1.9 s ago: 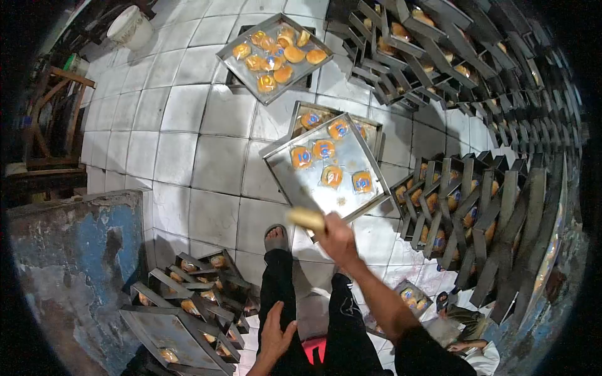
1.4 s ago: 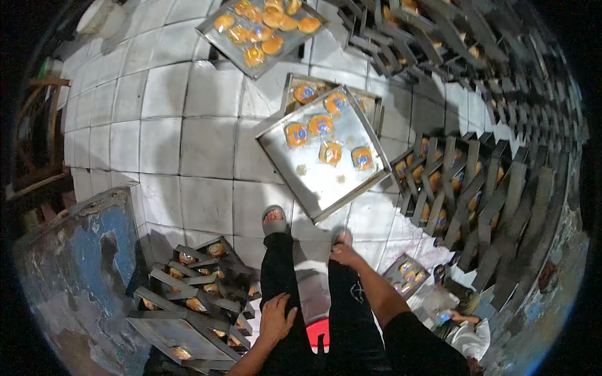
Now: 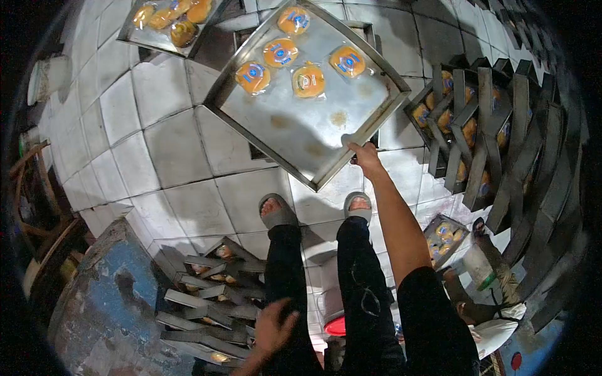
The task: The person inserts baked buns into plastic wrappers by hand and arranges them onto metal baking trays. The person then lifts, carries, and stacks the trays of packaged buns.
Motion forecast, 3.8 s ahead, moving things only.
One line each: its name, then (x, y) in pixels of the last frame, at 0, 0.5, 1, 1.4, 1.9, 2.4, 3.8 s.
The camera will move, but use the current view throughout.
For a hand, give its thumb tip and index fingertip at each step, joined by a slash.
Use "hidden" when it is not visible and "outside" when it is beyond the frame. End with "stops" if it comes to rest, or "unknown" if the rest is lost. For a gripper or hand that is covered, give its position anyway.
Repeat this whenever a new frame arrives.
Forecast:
metal tray with five wrapped buns: (306, 92) (307, 96) (271, 186) (186, 342) hidden hidden hidden
left hand: (293, 310)/(285, 298) (243, 121)/(240, 120) (175, 235)/(185, 229) (142, 337)/(151, 329) unknown
right hand: (351, 144)/(350, 145) (375, 109)/(379, 114) (362, 198)/(370, 199) outside/(376, 356) unknown

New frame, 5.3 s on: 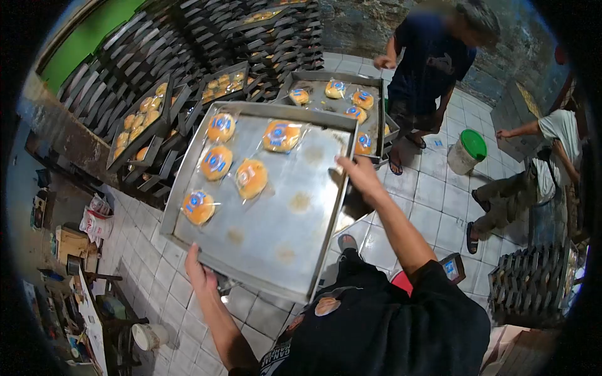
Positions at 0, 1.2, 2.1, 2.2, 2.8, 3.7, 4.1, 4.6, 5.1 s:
metal tray with five wrapped buns: (261, 196) (315, 92) (301, 95) (301, 95) (301, 95) hidden hidden hidden hidden
left hand: (194, 244)/(200, 240) (284, 134)/(286, 135) (155, 81)/(200, 26) (156, 79)/(205, 26) (193, 216)/(192, 214) (198, 271)/(202, 274) (204, 259)/(207, 262) (217, 258)/(217, 264) (214, 249)/(215, 252)
right hand: (339, 159)/(343, 165) (374, 141)/(363, 147) (361, 178)/(363, 183) (352, 156)/(355, 160) (282, 186)/(287, 187) (193, 237)/(196, 236) (206, 240)/(202, 240) (205, 250)/(202, 248) (204, 247)/(201, 246)

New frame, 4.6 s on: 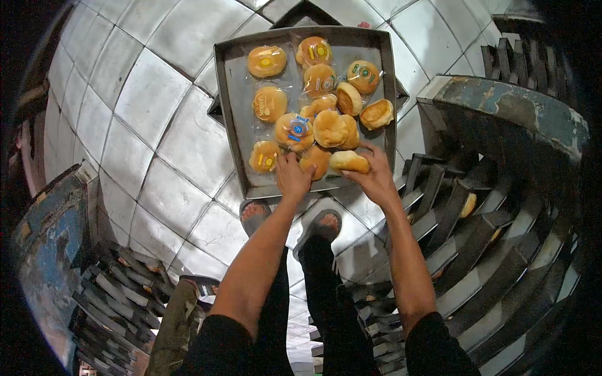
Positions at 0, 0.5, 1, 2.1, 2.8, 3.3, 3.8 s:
single unwrapped bun: (330, 128) (346, 122) hidden hidden hidden hidden hidden
handful of unwrapped buns: (349, 162) (353, 135) (311, 195) (271, 215) outside hidden hidden
pair of unwrapped buns: (367, 109) (367, 109) (367, 109) (351, 114) (278, 360) outside hidden
left hand: (311, 166)/(295, 155) (339, 176)/(331, 166) (310, 191)/(305, 174) (264, 207)/(263, 195) outside/(262, 358) unknown
right hand: (347, 171)/(355, 151) (358, 143)/(362, 127) (310, 212)/(320, 190) (354, 117)/(357, 116) outside unknown

